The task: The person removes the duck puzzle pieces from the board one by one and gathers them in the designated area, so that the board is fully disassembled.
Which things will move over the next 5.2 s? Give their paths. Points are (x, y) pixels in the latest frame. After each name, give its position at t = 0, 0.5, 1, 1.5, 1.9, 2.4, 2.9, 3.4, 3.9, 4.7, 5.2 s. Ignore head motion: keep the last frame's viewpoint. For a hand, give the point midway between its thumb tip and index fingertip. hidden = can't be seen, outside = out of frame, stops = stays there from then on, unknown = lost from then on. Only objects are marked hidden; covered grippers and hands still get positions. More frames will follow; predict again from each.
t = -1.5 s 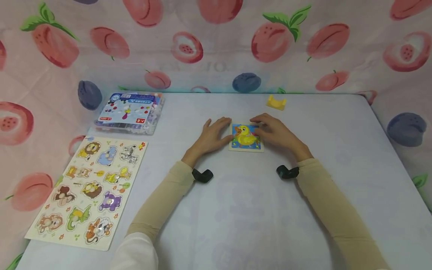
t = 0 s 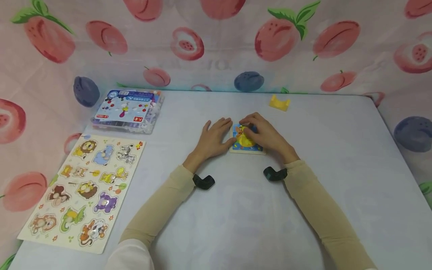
blue puzzle piece with orange duck beak: (238, 130) (239, 131) (248, 127) (262, 124) (270, 124) (276, 126) stops
right hand: (243, 128) (245, 126) (253, 122) (266, 119) (275, 118) (280, 121) (281, 122) (281, 122) (279, 120) (252, 126) (244, 127)

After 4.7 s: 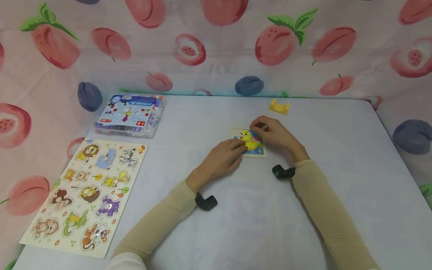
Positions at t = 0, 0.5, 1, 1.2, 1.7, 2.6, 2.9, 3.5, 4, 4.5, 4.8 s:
left hand: (246, 153) (245, 152) (246, 150) (247, 149) (247, 150) (247, 149) (247, 149) (257, 148) stops
right hand: (253, 129) (245, 130) (244, 130) (245, 131) (245, 131) (246, 130) (250, 131) (249, 130) (248, 128) (247, 128) (250, 125)

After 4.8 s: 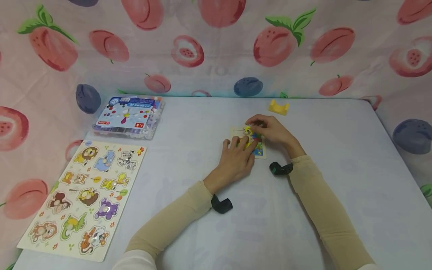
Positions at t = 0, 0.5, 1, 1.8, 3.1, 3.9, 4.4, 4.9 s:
yellow duck head puzzle piece: (248, 130) (254, 128) (268, 130) (282, 131) (289, 130) (291, 131) stops
right hand: (249, 126) (255, 123) (267, 125) (284, 125) (290, 123) (267, 128) (256, 134) (256, 136)

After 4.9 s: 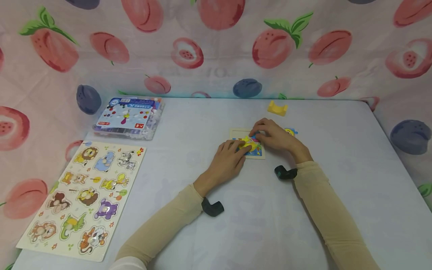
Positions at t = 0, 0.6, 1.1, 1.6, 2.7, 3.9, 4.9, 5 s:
blue and green corner puzzle piece: (255, 136) (255, 136) (257, 133) (257, 136) (256, 135) (286, 123) (297, 125) (298, 125)
right hand: (255, 137) (255, 135) (255, 130) (257, 135) (256, 134) (287, 116) (300, 119) (301, 120)

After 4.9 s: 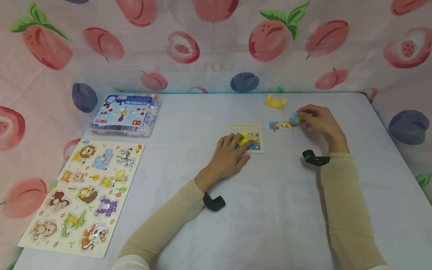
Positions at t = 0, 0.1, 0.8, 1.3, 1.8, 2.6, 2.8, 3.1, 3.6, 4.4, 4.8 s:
blue and green corner puzzle piece: (295, 119) (296, 119) (303, 124) stops
right hand: (298, 113) (299, 113) (305, 118) (303, 118) (303, 113) (248, 127) (241, 129) (239, 132) stops

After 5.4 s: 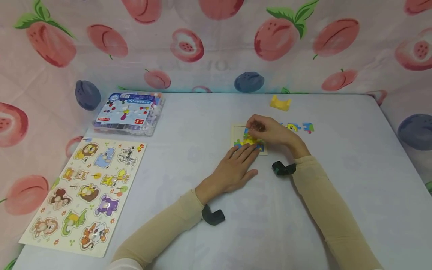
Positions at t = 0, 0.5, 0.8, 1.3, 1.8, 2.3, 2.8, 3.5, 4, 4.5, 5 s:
blue and yellow duck chest puzzle piece: (249, 133) (264, 131) (270, 131) (275, 133) (279, 137) (279, 138) (279, 139) hidden hidden hidden hidden
right hand: (249, 131) (264, 127) (269, 127) (275, 129) (278, 133) (279, 135) (279, 135) (256, 132) (253, 134) stops

